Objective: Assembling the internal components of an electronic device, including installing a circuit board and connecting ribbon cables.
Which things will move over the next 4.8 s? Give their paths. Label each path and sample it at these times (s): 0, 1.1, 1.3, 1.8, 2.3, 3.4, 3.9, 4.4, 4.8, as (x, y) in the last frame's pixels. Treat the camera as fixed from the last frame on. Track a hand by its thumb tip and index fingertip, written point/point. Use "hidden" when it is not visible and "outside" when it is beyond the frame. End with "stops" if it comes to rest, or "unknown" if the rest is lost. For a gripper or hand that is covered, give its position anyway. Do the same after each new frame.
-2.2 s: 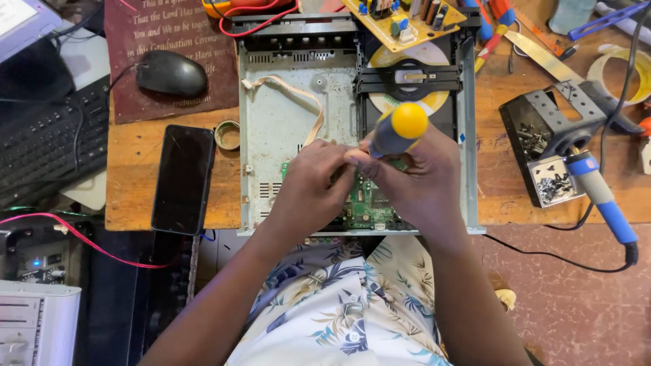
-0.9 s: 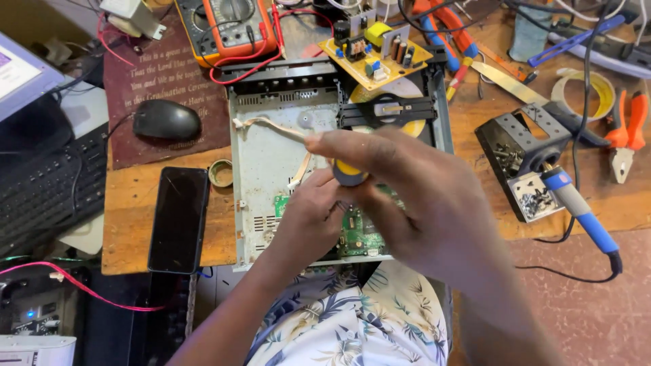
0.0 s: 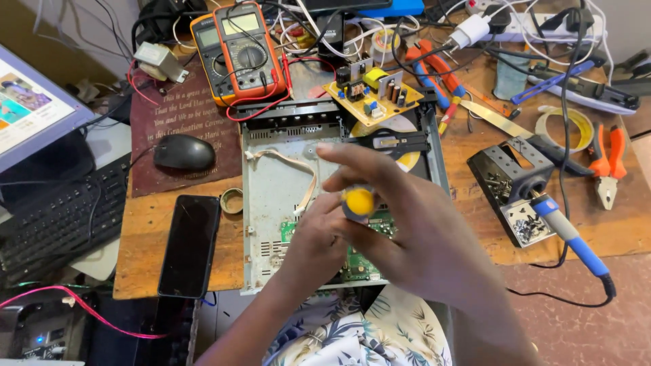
blue and yellow screwdriver: (357, 204) (371, 181) (362, 190) (345, 202) (519, 219) outside outside outside (603, 249)
left hand: (356, 219)/(366, 214) (359, 218)/(367, 204) (356, 217)/(358, 223) (350, 223)/(353, 225) (366, 239)/(366, 217) (511, 223)/(505, 230) (505, 229)/(508, 230) (521, 216)/(511, 224) (421, 228)/(422, 225)
right hand: (335, 224)/(329, 152) (349, 194)/(357, 163) (369, 201)/(341, 172) (347, 215)/(337, 187) (457, 215)/(447, 200) (616, 235)/(617, 224) (630, 242)/(634, 233) outside (568, 241)/(553, 223)

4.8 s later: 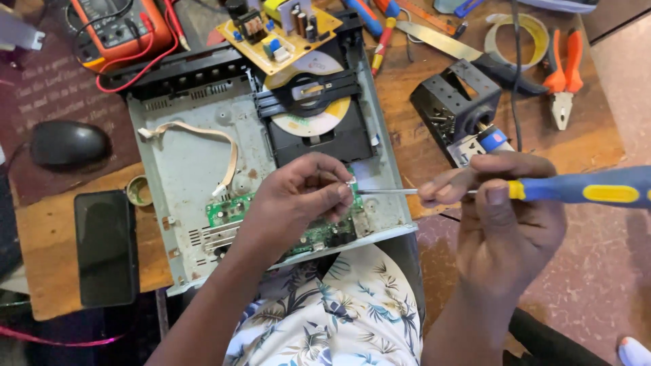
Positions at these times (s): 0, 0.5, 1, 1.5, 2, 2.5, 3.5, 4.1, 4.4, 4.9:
blue and yellow screwdriver: (534, 190) (451, 186) (436, 158) (451, 143) (484, 106) (469, 92) (430, 96) (438, 95) (441, 98) (454, 83)
small dark screw: hidden (306, 208) (309, 220) (306, 186) (365, 148) (363, 148) (365, 146) hidden hidden hidden
left hand: (345, 188)/(348, 184) (296, 210)/(299, 206) (306, 229)/(304, 222) (288, 188)/(292, 163) (280, 192)/(273, 165) (277, 189)/(275, 166) (275, 188)/(273, 166) (394, 150)/(377, 147) (398, 151)/(373, 161) (402, 147)/(379, 163)
right hand: (493, 186)/(481, 164) (420, 185)/(410, 165) (392, 166)/(396, 148) (375, 155)/(382, 147) (414, 122)/(411, 116) (399, 122)/(398, 115) (368, 130)/(383, 125) (378, 136)/(391, 127) (472, 99)/(491, 27) (441, 103)/(471, 6)

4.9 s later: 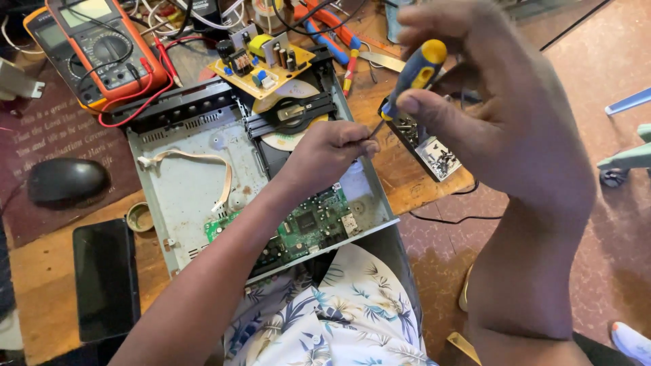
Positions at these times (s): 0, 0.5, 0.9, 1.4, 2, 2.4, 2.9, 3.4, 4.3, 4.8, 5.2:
blue and yellow screwdriver: (409, 83) (398, 78) (399, 79) (388, 76) (387, 84) (394, 87) (403, 90) (429, 106) (532, 138) (543, 135) (543, 134)
left hand: (378, 145)/(361, 161) (372, 146)/(369, 156) (376, 145)/(363, 158) (371, 145)/(377, 151) (373, 147)/(381, 149) (376, 150)/(375, 154) (377, 155)/(371, 159) (374, 159)/(379, 153) (357, 159)/(382, 155) stops
right hand: (398, 89)/(408, 23) (365, 72)/(381, 52) (353, 65)/(395, 57) (355, 92)/(397, 56) (372, 94)/(385, 45) (378, 98)/(394, 54) (380, 109)/(401, 58) (387, 137)/(384, 116) (491, 142)/(503, 134) (499, 135)/(514, 126) (500, 134)/(515, 127)

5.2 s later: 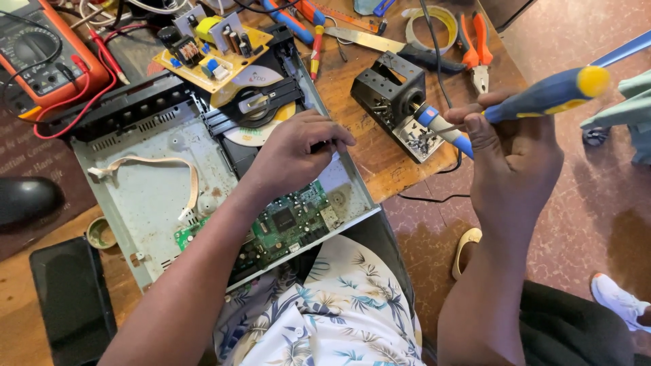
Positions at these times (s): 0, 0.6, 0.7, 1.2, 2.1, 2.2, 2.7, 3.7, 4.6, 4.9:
blue and yellow screwdriver: (519, 106) (503, 106) (507, 105) (513, 109) (514, 111) (524, 109) (479, 128) (514, 144) (422, 104) (441, 95)
left hand: (326, 148)/(353, 143) (326, 148)/(353, 144) (326, 149)/(352, 145) (325, 147)/(352, 144) (320, 213)/(329, 207) (312, 236)/(320, 219) (321, 242)/(320, 221) (324, 250)/(319, 224) (326, 251)/(317, 232) (317, 206)/(325, 191)
right hand: (473, 109)/(488, 100) (458, 113)/(471, 101) (462, 112)/(475, 100) (464, 113)/(481, 103) (463, 118)/(481, 108) (468, 116)/(490, 106) (441, 129)/(455, 125) (449, 136)/(473, 130) (386, 112)/(393, 100) (398, 106)/(405, 96)

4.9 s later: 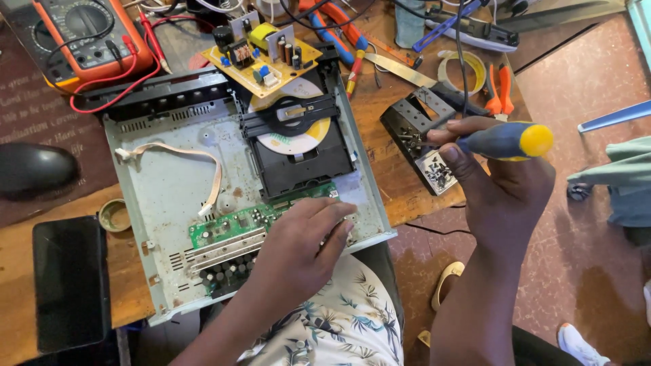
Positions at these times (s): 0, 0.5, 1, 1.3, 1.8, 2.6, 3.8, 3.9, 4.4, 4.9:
blue and yellow screwdriver: (490, 142) (524, 157) (466, 150) (460, 144) (475, 144) (457, 195) (409, 200) (410, 199) (503, 186) (556, 220)
small dark screw: hidden hidden hidden hidden hidden (339, 201) (277, 260) (277, 257) (411, 177) (422, 204)
left hand: (348, 224)/(354, 210) (416, 155)/(423, 149) (404, 143)/(406, 149) (394, 138)/(415, 141) (371, 197)/(383, 199) (333, 206)/(344, 197) (270, 269)/(273, 257) (271, 268)/(273, 256) (381, 193)/(376, 202) (414, 135)/(414, 145)
right hand: (446, 144)/(454, 137) (461, 157)/(471, 138) (430, 155)/(440, 145) (426, 150)/(434, 141) (433, 151)/(442, 138) (445, 203)/(454, 176) (414, 208)/(411, 186) (415, 205)/(413, 183) (544, 202)/(529, 185) (533, 208)/(548, 197)

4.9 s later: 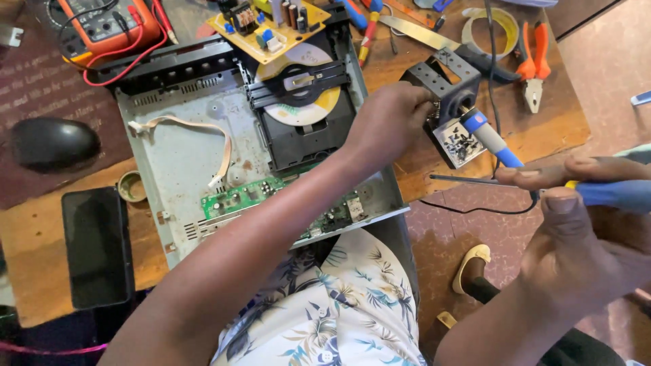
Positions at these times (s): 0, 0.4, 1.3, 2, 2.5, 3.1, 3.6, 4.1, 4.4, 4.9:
blue and yellow screwdriver: (585, 191) (448, 167) (358, 133) (363, 128) (368, 127) (376, 121) (374, 121) (370, 118) (327, 125) (295, 138)
cream ribbon cable with white connectors: (209, 126) (209, 126) (188, 126) (209, 131) (213, 129) (171, 210) stops
small dark screw: (432, 176) (329, 183) (266, 188) (277, 188) (276, 189) (275, 188) (278, 188) (271, 183) (226, 179) hidden
left hand: (429, 104)/(430, 115) (201, 171)/(216, 163) (203, 169)/(210, 163) (207, 163)/(214, 165) (195, 170)/(206, 160) (237, 179)/(248, 184) (250, 170)/(259, 175) (244, 177)/(258, 181) (253, 171)/(253, 179) (246, 173)/(252, 181)
right hand: (558, 177)/(578, 166) (427, 168)/(444, 152) (327, 143)/(331, 122) (345, 128)/(347, 118) (348, 128)/(350, 116) (353, 127)/(354, 116) (353, 128)/(354, 117) (341, 130)/(343, 116) (285, 144)/(291, 120) (256, 165)/(257, 137)

